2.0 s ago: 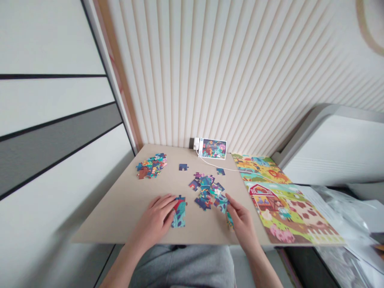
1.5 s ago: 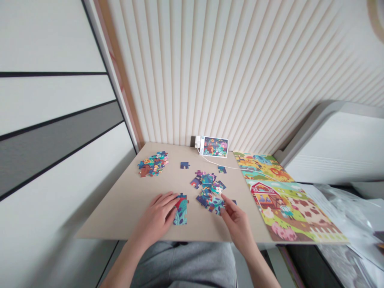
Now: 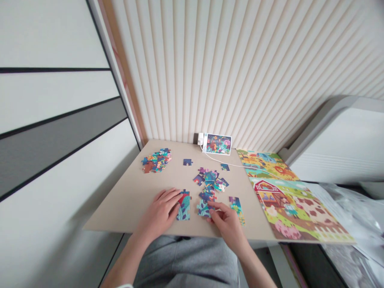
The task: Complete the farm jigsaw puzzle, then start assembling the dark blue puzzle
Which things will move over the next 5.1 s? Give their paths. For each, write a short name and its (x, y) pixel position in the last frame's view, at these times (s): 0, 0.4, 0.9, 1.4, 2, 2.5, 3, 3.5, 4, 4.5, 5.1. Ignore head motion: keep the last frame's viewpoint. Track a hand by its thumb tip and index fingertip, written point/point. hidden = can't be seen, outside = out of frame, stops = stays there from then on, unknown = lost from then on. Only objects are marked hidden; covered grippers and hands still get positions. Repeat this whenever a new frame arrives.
teal leaf-pattern puzzle piece: (205, 210) (197, 213) (196, 214) stops
dark purple puzzle piece: (199, 180) (199, 180) (199, 180) (199, 180) (199, 180) (199, 180) (199, 180) (199, 180) (192, 182) (191, 184) (188, 172)
left hand: (178, 205)/(187, 195) (179, 205)/(187, 195) (178, 205)/(188, 196) (178, 205)/(186, 197) (183, 212)/(185, 197) (182, 213)/(184, 196) (181, 213)/(184, 196) (181, 213)/(184, 196) (180, 209)/(181, 191) (180, 167)/(188, 163) (179, 168)/(188, 163)
right hand: (210, 209)/(207, 203) (204, 214)/(198, 209) (202, 215)/(194, 211) (197, 218)/(194, 211) (200, 224)/(194, 212) (202, 226)/(194, 216) (203, 227)/(194, 214) (201, 210)/(194, 205) (194, 195)/(188, 191) (194, 188)/(191, 180) (191, 175)/(188, 169)

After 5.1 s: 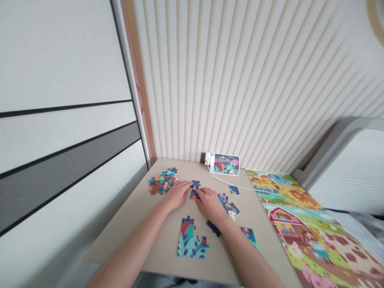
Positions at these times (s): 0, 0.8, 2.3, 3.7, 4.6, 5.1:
left hand: (186, 190)/(195, 184) (186, 192)/(196, 188) (190, 191)/(196, 188) (193, 194)/(196, 187) (193, 194)/(196, 188) (199, 200)/(205, 189)
right hand: (198, 199)/(195, 191) (197, 196)/(194, 191) (195, 197)/(193, 190) (226, 200)/(223, 198) (218, 216)/(220, 211) (217, 200)/(215, 187)

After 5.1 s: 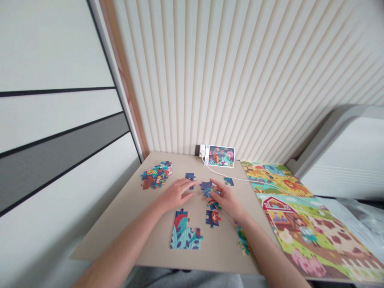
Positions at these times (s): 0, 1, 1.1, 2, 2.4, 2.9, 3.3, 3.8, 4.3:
blue puzzle piece with red creature: (213, 218) (212, 217) (213, 215) (201, 192) (193, 192) (188, 193) stops
left hand: (193, 193)/(199, 182) (181, 180)/(185, 179) (181, 181)/(185, 179) (197, 199)/(200, 186) (192, 188)/(195, 183) (186, 187)/(190, 183) stops
right hand: (211, 192)/(210, 179) (213, 224)/(211, 211) (212, 228)/(209, 210) (206, 192)/(202, 184) (198, 196)/(200, 195) (193, 200)/(191, 198) (192, 200)/(191, 198) (191, 200)/(190, 197) (191, 200)/(187, 195)

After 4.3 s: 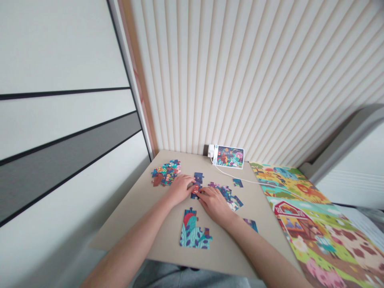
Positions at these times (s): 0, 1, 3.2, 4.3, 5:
navy edge puzzle piece: hidden (236, 183) hidden (254, 196) (254, 196)
right hand: (200, 199)/(196, 195) (233, 181)/(229, 179) unknown

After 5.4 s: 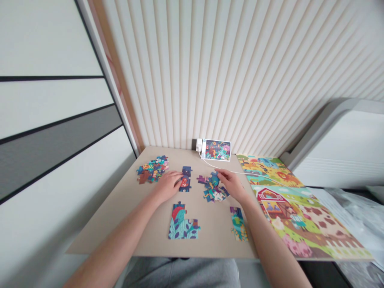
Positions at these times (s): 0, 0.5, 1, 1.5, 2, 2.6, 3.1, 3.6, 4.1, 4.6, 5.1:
teal and blue puzzle piece: (215, 178) (224, 177) (212, 186) (210, 187) (206, 189) stops
blue puzzle piece with yellow motif: hidden hidden hidden hidden (218, 183) (219, 179) (232, 169) (216, 172) stops
right hand: (218, 174)/(215, 171) (227, 172)/(225, 171) (209, 194)/(209, 178) (212, 191)/(206, 180) (213, 189)/(211, 176) (221, 179)/(218, 179) (233, 166)/(229, 165) (224, 172)/(217, 168) (217, 178)/(211, 178) (229, 179)/(225, 177) (228, 178)/(224, 177)

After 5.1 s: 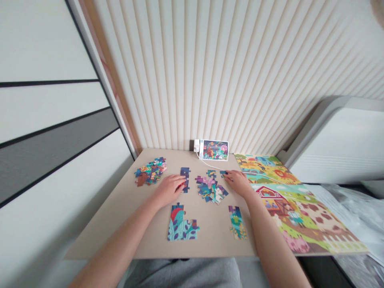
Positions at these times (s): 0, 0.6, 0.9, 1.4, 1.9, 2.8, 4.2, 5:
dark blue puzzle piece with colorful streaks: hidden hidden (211, 197) (207, 200) (222, 175) stops
left hand: (184, 185)/(189, 181) (184, 185)/(189, 181) (184, 185)/(189, 181) (184, 185)/(189, 181) (194, 181)/(197, 177) (212, 183)/(216, 177) stops
right hand: (226, 178)/(222, 177) (206, 204)/(203, 190) (209, 203)/(205, 189) (205, 209)/(203, 197) (219, 178)/(219, 169) (219, 180)/(216, 174) (225, 176)/(223, 173) (225, 177)/(223, 174)

